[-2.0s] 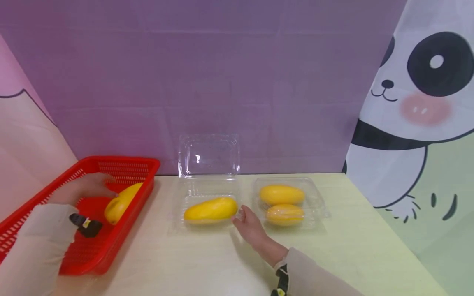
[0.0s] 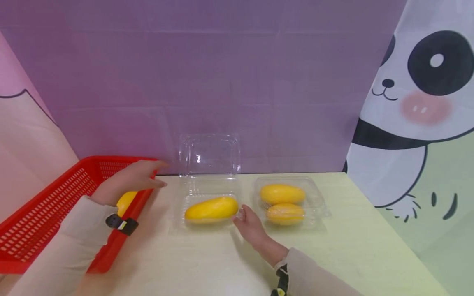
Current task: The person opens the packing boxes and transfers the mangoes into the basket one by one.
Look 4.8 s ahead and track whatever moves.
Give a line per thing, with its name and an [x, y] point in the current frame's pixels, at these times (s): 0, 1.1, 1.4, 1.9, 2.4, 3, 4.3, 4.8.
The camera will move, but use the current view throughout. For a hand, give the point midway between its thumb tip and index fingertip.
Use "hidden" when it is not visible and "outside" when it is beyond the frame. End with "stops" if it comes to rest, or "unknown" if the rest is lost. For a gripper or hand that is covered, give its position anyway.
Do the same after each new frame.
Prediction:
left hand: [171, 177] [203, 191] [209, 195] [217, 200] [221, 205] [223, 206] [222, 206] [218, 202]

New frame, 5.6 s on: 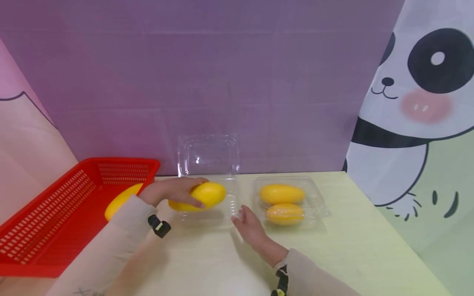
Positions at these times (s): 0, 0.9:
long yellow mango: [198, 197] [174, 178]
left hand: [209, 196] [187, 180]

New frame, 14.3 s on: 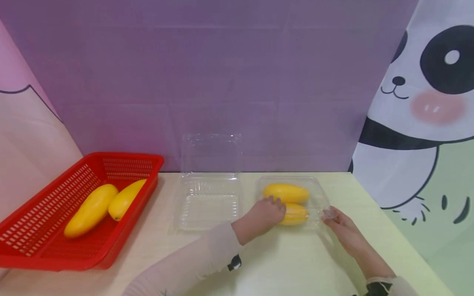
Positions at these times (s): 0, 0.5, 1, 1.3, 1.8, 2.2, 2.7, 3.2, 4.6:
left hand: [280, 209] [281, 210] [283, 211] [285, 210] [285, 211] [283, 214] [282, 215] [283, 215] [309, 212]

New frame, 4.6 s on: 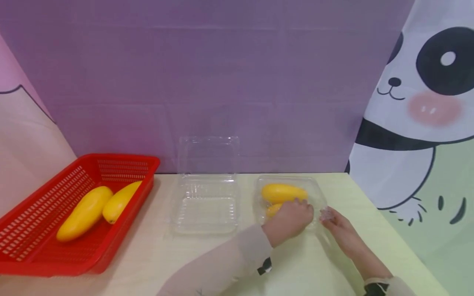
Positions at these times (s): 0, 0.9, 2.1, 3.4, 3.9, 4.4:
left hand: [307, 213] [311, 213] [309, 211] [287, 197] [285, 182] [280, 168]

